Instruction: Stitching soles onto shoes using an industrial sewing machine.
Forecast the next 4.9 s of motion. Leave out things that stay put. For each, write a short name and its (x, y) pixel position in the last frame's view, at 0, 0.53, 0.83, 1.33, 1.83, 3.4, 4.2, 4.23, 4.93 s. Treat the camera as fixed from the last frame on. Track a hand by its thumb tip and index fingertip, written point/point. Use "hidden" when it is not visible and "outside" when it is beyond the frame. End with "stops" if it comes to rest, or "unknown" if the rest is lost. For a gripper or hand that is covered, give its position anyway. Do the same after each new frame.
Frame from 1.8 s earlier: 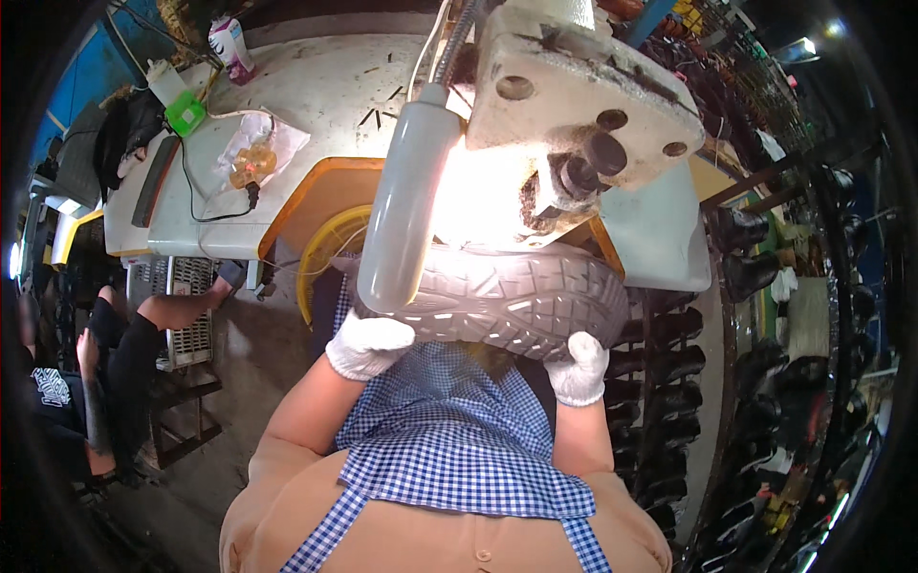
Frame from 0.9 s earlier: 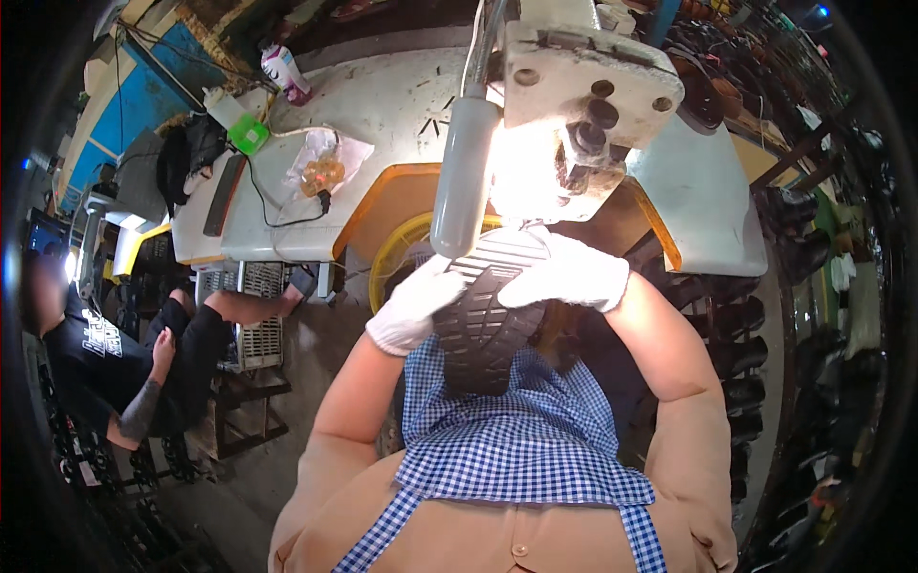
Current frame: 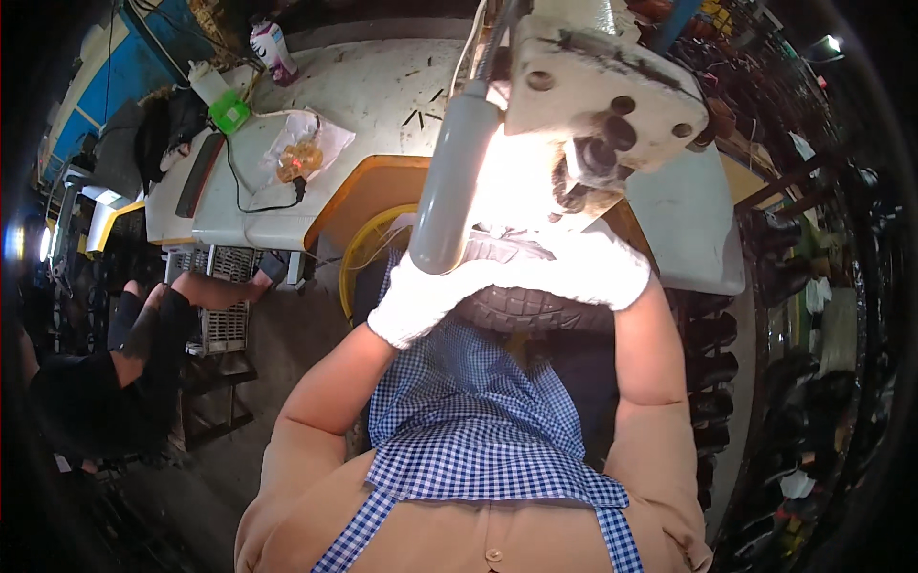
black shoe with chevron tread: (528, 286) (530, 283) (511, 284) (459, 282) (517, 268) (790, 323) stops
black shoe with chevron tread: hidden hidden hidden hidden hidden (800, 374) (516, 340) (524, 340) (557, 297)
left hand: (490, 267)/(476, 222) (421, 259)/(416, 234) (372, 229)/(390, 208) (339, 253)/(351, 241) (511, 287)/(497, 239) (473, 305)/(479, 295) (432, 352)/(480, 284) (447, 362)/(487, 288) (469, 331)/(495, 244)
right hand: (514, 273)/(509, 227) (646, 303)/(620, 233) (520, 324)/(541, 259) (461, 313)/(468, 256) (530, 291)/(549, 241) (773, 383)/(789, 383) (588, 379)/(583, 320) (593, 378)/(590, 320) (622, 351)/(648, 289)

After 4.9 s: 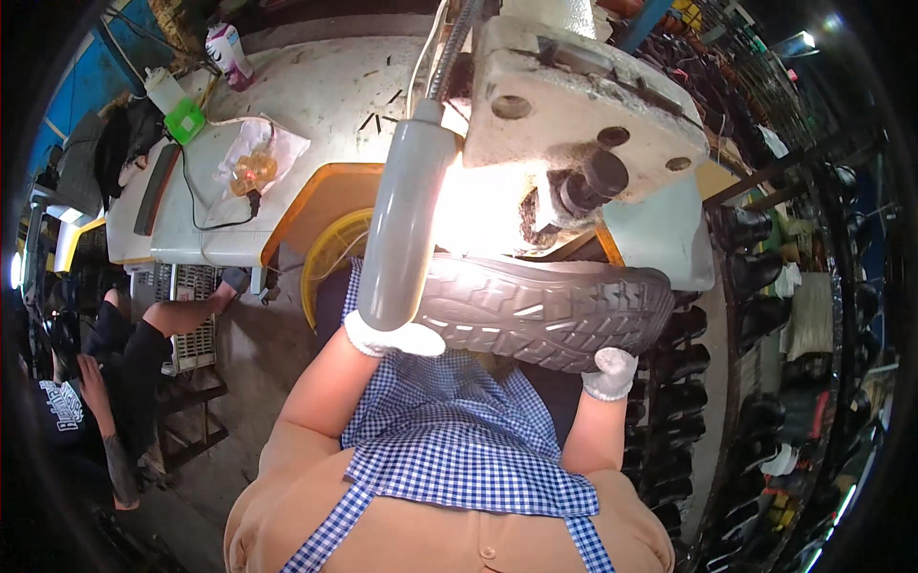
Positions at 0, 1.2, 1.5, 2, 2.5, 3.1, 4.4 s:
black shoe with chevron tread: (524, 308) (437, 306) (473, 304) (483, 315) (507, 302) (439, 297) (546, 298)
left hand: (435, 351)/(458, 257) (408, 293)/(421, 256) (440, 285)/(427, 253) (449, 285)/(442, 236) (418, 284)/(427, 257) (307, 268)/(329, 245) (448, 293)/(456, 268)
right hand: (592, 358)/(617, 293) (466, 334)/(439, 282) (488, 322)/(506, 282) (496, 305)/(513, 256) (634, 285)/(552, 214) (446, 320)/(454, 270) (633, 316)/(644, 285)

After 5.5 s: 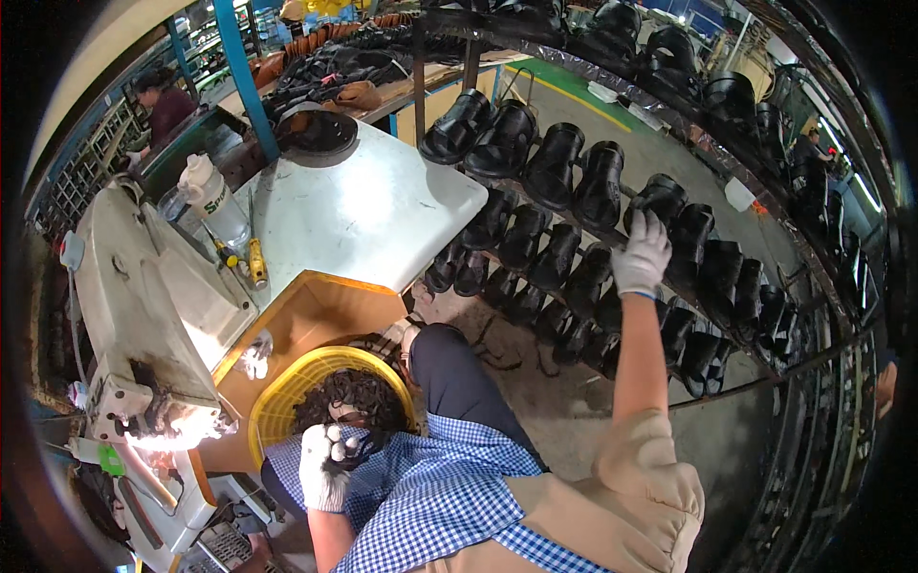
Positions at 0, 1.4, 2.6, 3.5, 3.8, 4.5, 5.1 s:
black shoe with block tread: (656, 208) (333, 409) (274, 451) (288, 454) (300, 437) (280, 432) (293, 420)
left hand: (323, 440)/(319, 433) (303, 471)/(291, 406) (259, 516)/(245, 471) (259, 458)/(251, 437) (271, 456)/(267, 435) (261, 439)/(233, 422) (239, 474)/(233, 458)
right hand: (623, 246)/(642, 213) (418, 370)/(386, 348) (310, 443)/(284, 402) (273, 443)/(265, 399) (312, 435)/(301, 398) (280, 415)/(245, 383) (328, 408)/(287, 355)

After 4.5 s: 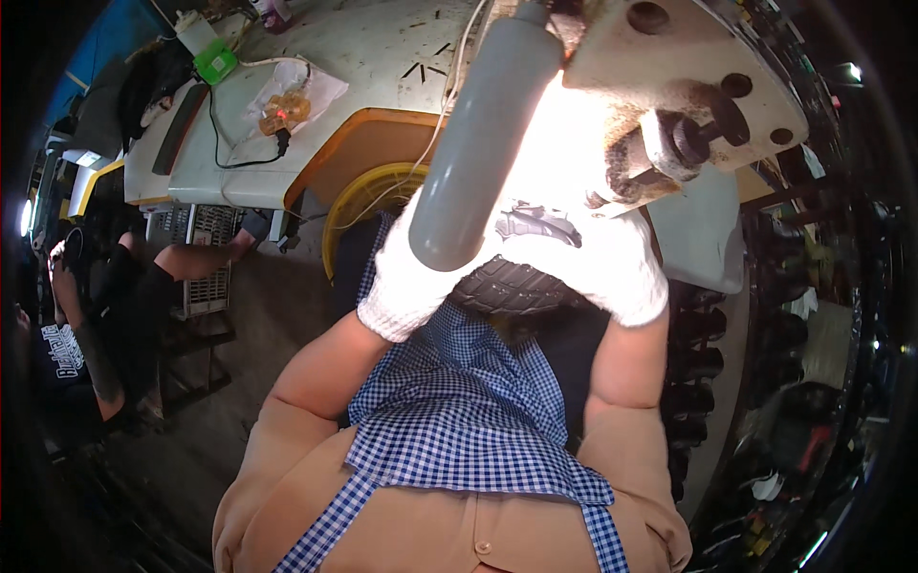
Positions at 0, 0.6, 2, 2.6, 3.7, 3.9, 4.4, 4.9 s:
black shoe with block tread: (516, 265) (526, 265) (529, 257) (608, 321) hidden hidden hidden hidden
black shoe with block tread: hidden hidden hidden hidden (760, 455) (645, 341) (549, 307) (588, 288)
left hand: (487, 246)/(467, 191) (386, 228)/(394, 206) (504, 261)/(494, 211) (482, 266)/(503, 243) (531, 350)/(546, 331) (527, 305)/(552, 270) (501, 349)/(523, 263) (503, 321)/(541, 232)
right hand: (535, 252)/(548, 191) (565, 295)/(591, 218) (566, 287)/(588, 222) (678, 374)/(682, 345) (734, 469)/(745, 472) (669, 387)/(692, 373) (614, 360)/(611, 301) (641, 352)/(668, 290)

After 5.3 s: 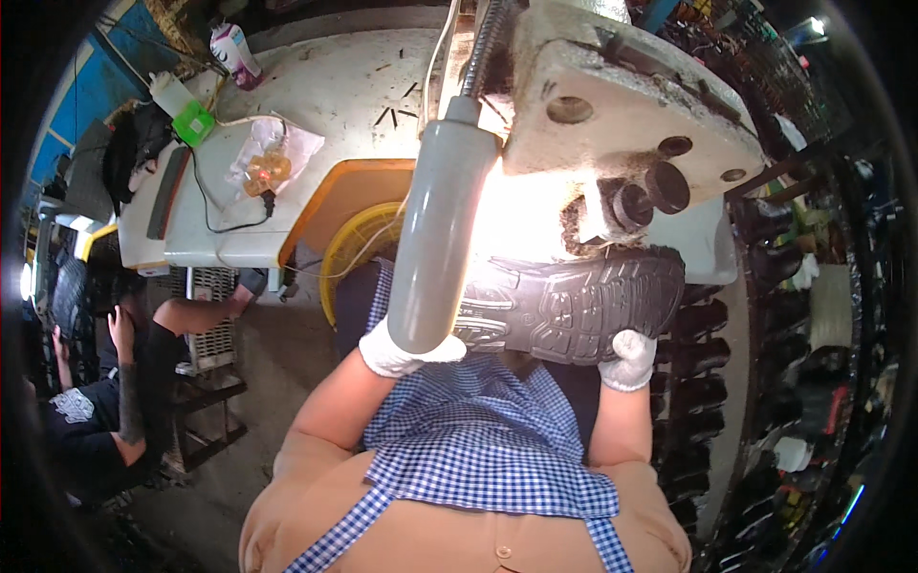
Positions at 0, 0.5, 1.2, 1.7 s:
black shoe with block tread: (552, 304) (450, 293) (445, 308) (500, 310)
left hand: (463, 354)/(468, 258) (332, 304)/(356, 237) (327, 283)/(347, 256) (465, 292)/(452, 259)
right hand: (611, 339)/(622, 276) (477, 340)/(491, 269) (476, 348)/(453, 295) (521, 319)/(529, 287)

